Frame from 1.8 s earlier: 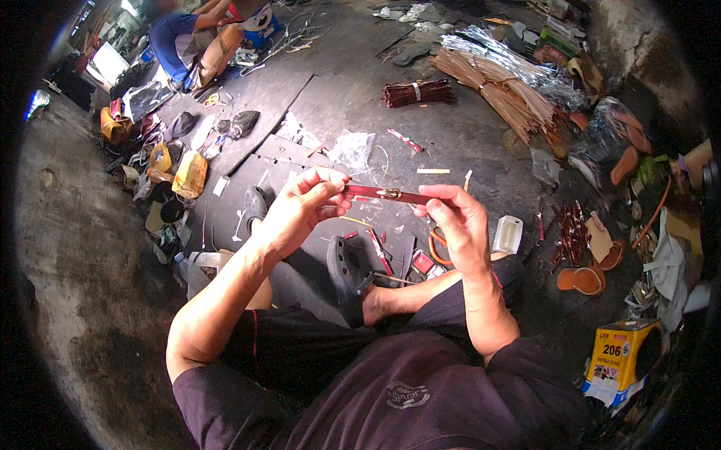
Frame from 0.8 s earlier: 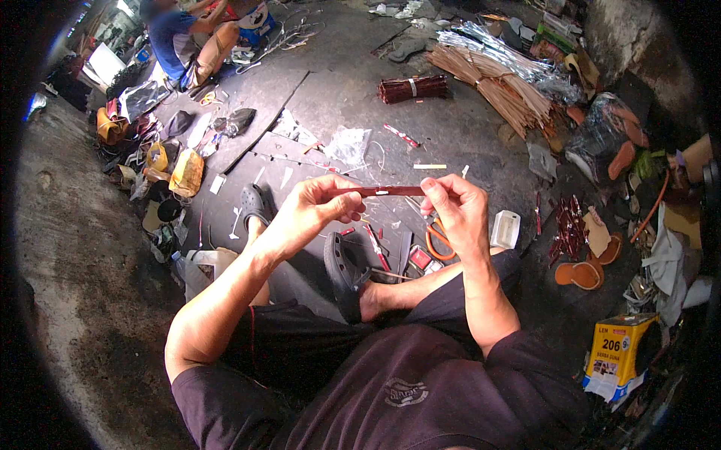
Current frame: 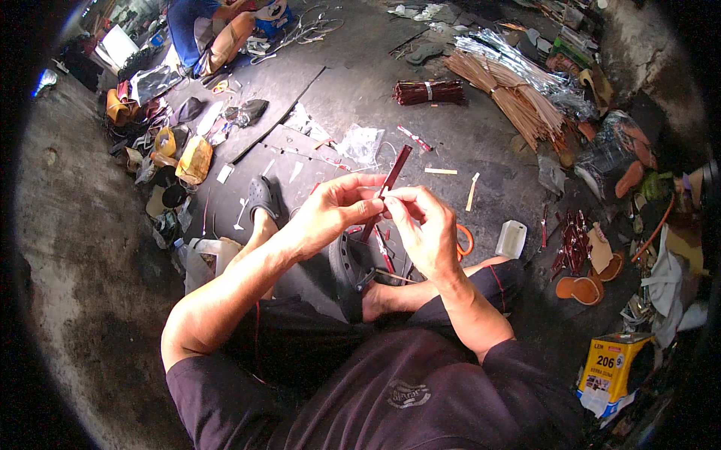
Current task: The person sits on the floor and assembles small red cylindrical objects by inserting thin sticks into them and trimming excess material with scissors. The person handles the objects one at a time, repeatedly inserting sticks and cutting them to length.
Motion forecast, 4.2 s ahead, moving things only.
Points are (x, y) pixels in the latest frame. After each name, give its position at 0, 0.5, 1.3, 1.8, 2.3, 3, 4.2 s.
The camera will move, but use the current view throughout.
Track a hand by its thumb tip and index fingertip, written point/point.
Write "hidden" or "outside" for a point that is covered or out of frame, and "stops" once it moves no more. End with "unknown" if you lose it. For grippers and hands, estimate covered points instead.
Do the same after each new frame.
dark red strap with metal ornament: (384, 193) (382, 196) (378, 202) (375, 219) (368, 209) (383, 225) (374, 176)
left hand: (382, 203)/(386, 186) (379, 213)/(379, 198) (376, 216)/(377, 200) (368, 233)/(371, 216) (361, 214)/(369, 205) (380, 229)/(383, 225) (370, 182)/(369, 167)
right hand: (391, 206)/(395, 200) (388, 208)/(393, 193) (389, 207)/(392, 199) (386, 223)/(386, 217) (387, 215)/(383, 207) (392, 231)/(395, 221) (377, 202)/(384, 188)

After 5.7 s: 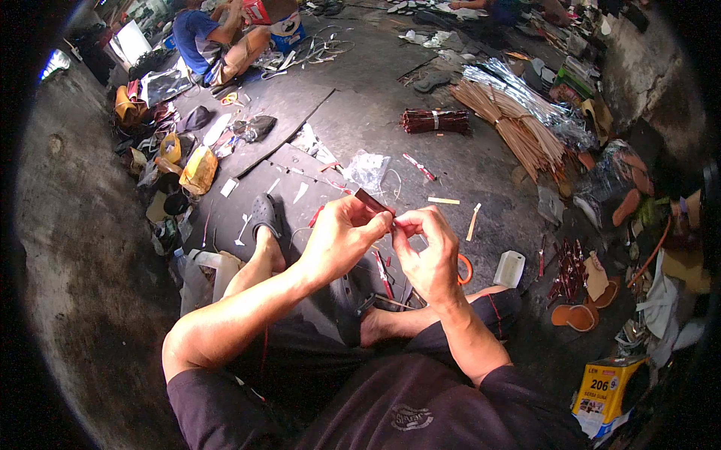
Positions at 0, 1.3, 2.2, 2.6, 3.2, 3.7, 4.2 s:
dark red strap with metal ornament: (386, 213) (390, 218) (391, 214) (395, 220) (397, 224) (396, 221) (399, 250)
left hand: (387, 217)/(381, 216) (385, 209)/(389, 213) (377, 197)/(392, 209) (385, 208)/(392, 207) (382, 211)/(394, 205) (394, 224)/(404, 210) (394, 248)/(399, 203)
right hand: (397, 230)/(406, 223) (394, 236)/(405, 228) (407, 240)/(411, 230) (407, 243)/(413, 234) (407, 247)/(416, 235) (392, 257)/(406, 238) (411, 260)/(406, 242)

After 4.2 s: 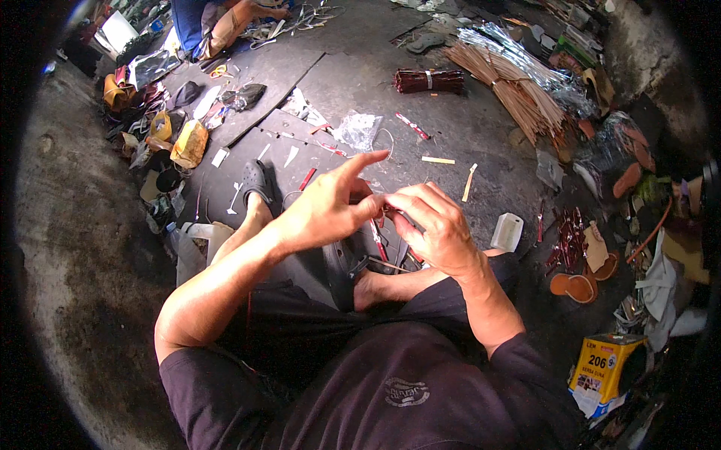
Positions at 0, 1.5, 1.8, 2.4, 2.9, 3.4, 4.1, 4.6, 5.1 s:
dark red strap with metal ornament: (385, 207) (388, 191) (385, 192) (381, 186) (382, 179) (376, 187) (374, 187) (366, 172) (372, 175)
left hand: (380, 205)/(385, 158) (382, 177)/(381, 190) (387, 180)/(380, 187) (380, 172)/(375, 182) (376, 164)/(380, 162) (381, 178)/(383, 171) (367, 167)/(375, 165) (351, 152)/(361, 149) (357, 157)/(365, 153)
right hand: (399, 218)/(392, 198) (400, 203)/(398, 192) (390, 203)/(393, 189) (386, 198)/(391, 187) (386, 197)/(396, 178) (379, 204)/(388, 187) (372, 204)/(388, 192) (376, 208)/(391, 183) (393, 199)/(401, 183)

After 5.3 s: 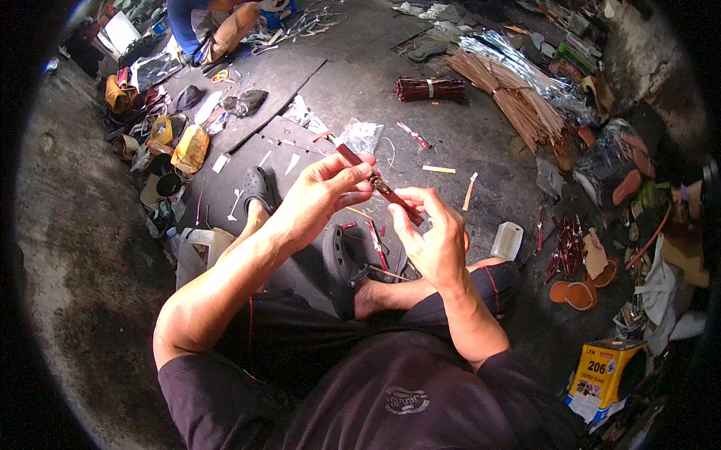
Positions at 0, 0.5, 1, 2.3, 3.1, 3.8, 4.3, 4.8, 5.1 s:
dark red strap with metal ornament: (380, 184) (394, 184) (405, 201) (392, 197) (391, 194) (388, 196) stops
left hand: (363, 167)/(370, 163) (372, 182)/(378, 179) (396, 227)/(391, 210) (367, 190)/(362, 173) (380, 176)/(385, 175) (377, 179)/(378, 181) (371, 179)/(382, 168) stops
right hand: (396, 209)/(403, 193) (431, 182)/(432, 164) (428, 174)/(425, 160) (426, 226)/(434, 217) (405, 229)/(408, 216) (409, 226)/(405, 217) (401, 229)/(406, 212) stops

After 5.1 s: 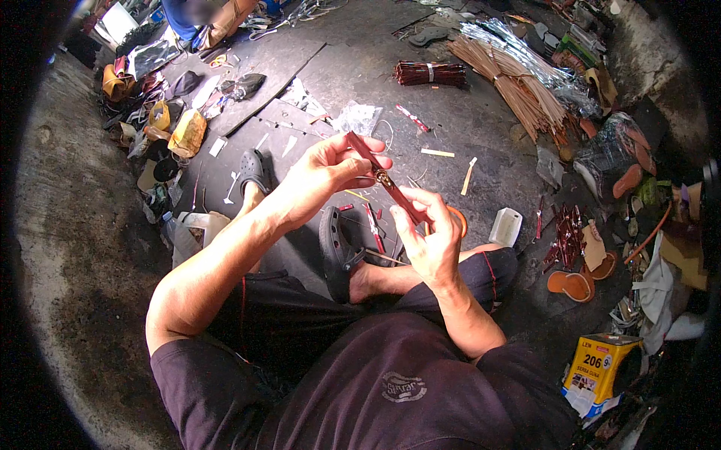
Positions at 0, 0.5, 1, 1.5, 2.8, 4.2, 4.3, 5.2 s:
left hand: (367, 160)/(380, 149) (373, 159)/(378, 160) (375, 157)/(372, 165) (374, 161)/(375, 163) (373, 177)/(374, 168) (380, 186)/(374, 182) (378, 186)/(370, 180) (368, 168)/(366, 168)
right hand: (397, 211)/(405, 191) (400, 210)/(409, 193) (413, 203)/(405, 198) (400, 208)/(406, 190) (375, 198)/(386, 186) (378, 202)/(394, 189) (377, 203)/(391, 191) (385, 189)/(395, 181)

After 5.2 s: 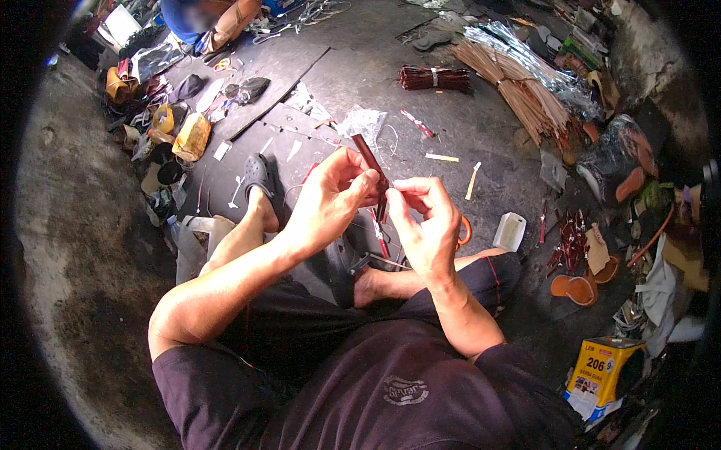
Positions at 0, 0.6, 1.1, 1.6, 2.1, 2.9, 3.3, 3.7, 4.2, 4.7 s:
dark red strap with metal ornament: (381, 181) (377, 179) (381, 177) (382, 178) (360, 155) (360, 148) (353, 144) (376, 170) (374, 168) (360, 145)
orange-handled scissors: (464, 227) (464, 227) (464, 227) (464, 227) (436, 214) (416, 211) (399, 208) (413, 155) (453, 148) (417, 228)
left hand: (374, 174)/(372, 174) (374, 177)/(367, 170) (372, 170)/(371, 173) (369, 172)/(374, 170) (353, 151)/(353, 152) (355, 144)/(352, 148) (352, 145)/(348, 146) (379, 174)/(380, 169) (372, 169)/(380, 168) (360, 149)/(368, 148)
right hand: (390, 195)/(400, 187) (387, 190)/(394, 183) (400, 181)/(398, 181) (399, 177)/(396, 175) (446, 235)/(455, 216) (461, 247)/(388, 239) (448, 245)/(373, 237) (392, 182)/(403, 167) (411, 176)/(408, 166) (474, 251)/(392, 270)

